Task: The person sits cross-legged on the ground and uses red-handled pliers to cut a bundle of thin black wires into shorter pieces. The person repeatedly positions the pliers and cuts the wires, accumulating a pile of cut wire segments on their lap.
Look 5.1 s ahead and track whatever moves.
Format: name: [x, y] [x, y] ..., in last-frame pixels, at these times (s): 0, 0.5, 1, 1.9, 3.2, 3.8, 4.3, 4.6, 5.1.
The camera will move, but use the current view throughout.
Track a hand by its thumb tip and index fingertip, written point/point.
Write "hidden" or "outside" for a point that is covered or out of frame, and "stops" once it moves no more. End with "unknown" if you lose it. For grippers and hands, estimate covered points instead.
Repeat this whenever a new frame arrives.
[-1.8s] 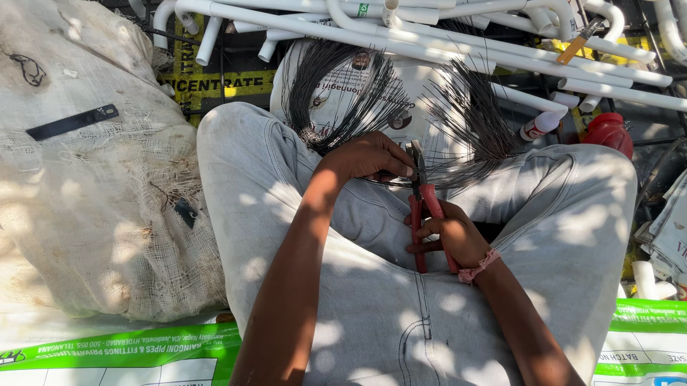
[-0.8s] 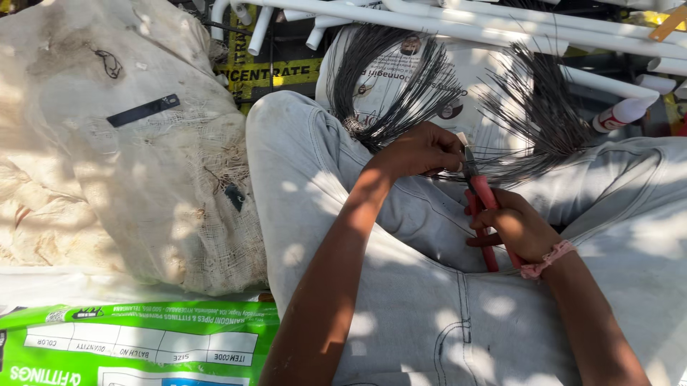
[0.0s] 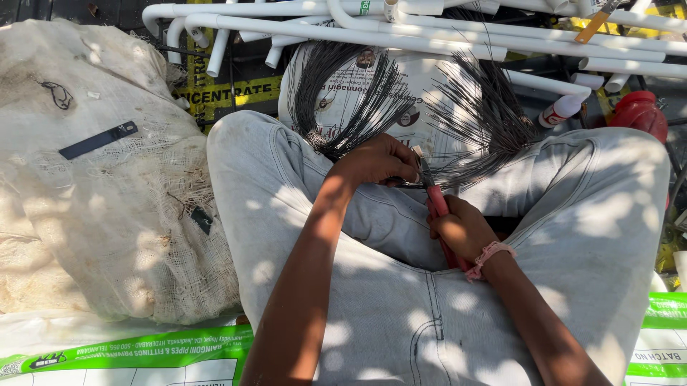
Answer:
red-handled pliers: [435, 197] [438, 196] [439, 195] [435, 203] [433, 178] [434, 186] [432, 187] [429, 192] [430, 183]
left hand: [414, 179]/[414, 180] [418, 175]/[417, 176] [420, 168]/[418, 172] [418, 146]/[411, 144] [416, 150]/[420, 150] [420, 156]/[422, 158] [420, 159]/[422, 162] [415, 161]/[419, 162] [414, 159]/[418, 158]
right hand: [434, 225]/[433, 218] [437, 223]/[434, 214] [443, 222]/[441, 213] [452, 247]/[426, 234] [436, 202]/[427, 198] [427, 211]/[430, 206] [424, 213]/[420, 207] [428, 218]/[417, 208] [428, 216]/[417, 196]

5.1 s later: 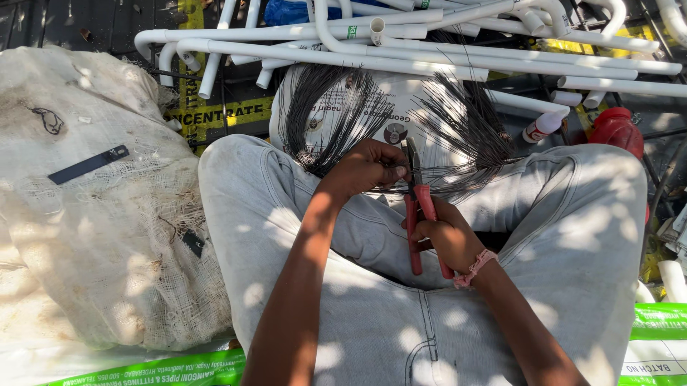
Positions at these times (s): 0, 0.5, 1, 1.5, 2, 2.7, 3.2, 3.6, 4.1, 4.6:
red-handled pliers: [420, 197] [418, 198] [425, 198] [433, 198] [428, 213] [399, 239] [422, 233] stops
bundle of thin black wires: [395, 190] [395, 191] [400, 190] [403, 192] [390, 189] [379, 185] [395, 185] [393, 189] [406, 193] [410, 193]
left hand: [404, 174]/[407, 173] [403, 174]/[405, 172] [407, 175]/[402, 167] [409, 178]/[406, 176] [400, 151]/[398, 145] [297, 88]/[302, 101] [380, 138]/[372, 123] [381, 151]/[369, 117] [393, 206]/[398, 201] [391, 201]/[398, 199]
right hand: [419, 229]/[408, 209] [418, 229]/[408, 208] [423, 228]/[418, 207] [425, 221]/[421, 214] [430, 257]/[422, 242] [421, 273]/[415, 256] [453, 188]/[448, 178] [434, 187]/[417, 169] [426, 187]/[418, 183] [423, 198]/[425, 186]

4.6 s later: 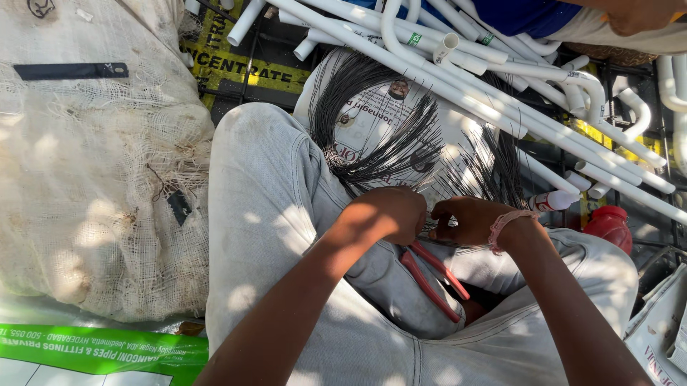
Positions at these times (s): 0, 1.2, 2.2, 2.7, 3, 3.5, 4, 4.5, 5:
bundle of thin black wires: [423, 225] [457, 237] [454, 236] [450, 238] [449, 236] [452, 236] [446, 231] [432, 226] [434, 227]
left hand: [404, 228]/[410, 228] [457, 259]/[435, 234] [455, 222]/[460, 196] [457, 217]/[466, 182] [435, 219]/[439, 205] [435, 236]/[434, 225] [433, 238]/[441, 208] [415, 239]/[410, 223] [417, 240]/[405, 228]
right hand: [434, 235]/[435, 222] [524, 201]/[532, 198] [473, 240]/[492, 198] [476, 222]/[490, 195] [475, 226]/[484, 209] [476, 222]/[482, 210] [459, 230]/[463, 213] [449, 224]/[457, 225] [453, 228]/[454, 223]

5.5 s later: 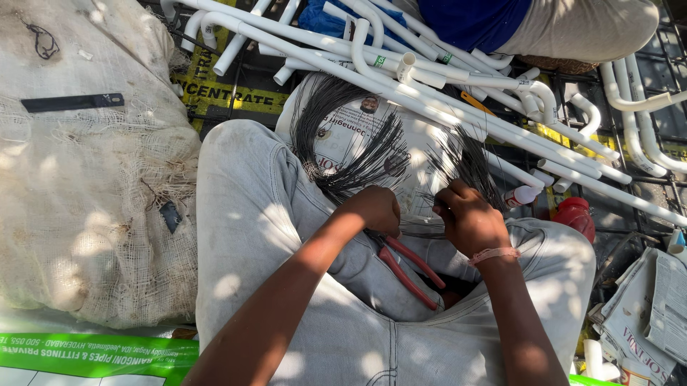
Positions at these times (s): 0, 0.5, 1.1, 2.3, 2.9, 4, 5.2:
bundle of thin black wires: [414, 231] [428, 232] [434, 225] [422, 230] [421, 232] [398, 228] [408, 236]
left hand: [394, 239]/[391, 229] [396, 253]/[398, 242] [428, 218]/[421, 201] [465, 151]/[469, 141] [504, 182]/[497, 164] [522, 187]/[496, 186] [501, 158]/[494, 171]
right hand: [437, 207]/[439, 202] [488, 176]/[526, 154] [477, 178]/[536, 152] [473, 200]/[505, 186] [472, 201]/[506, 187] [488, 195]/[493, 190] [472, 196]/[472, 203]

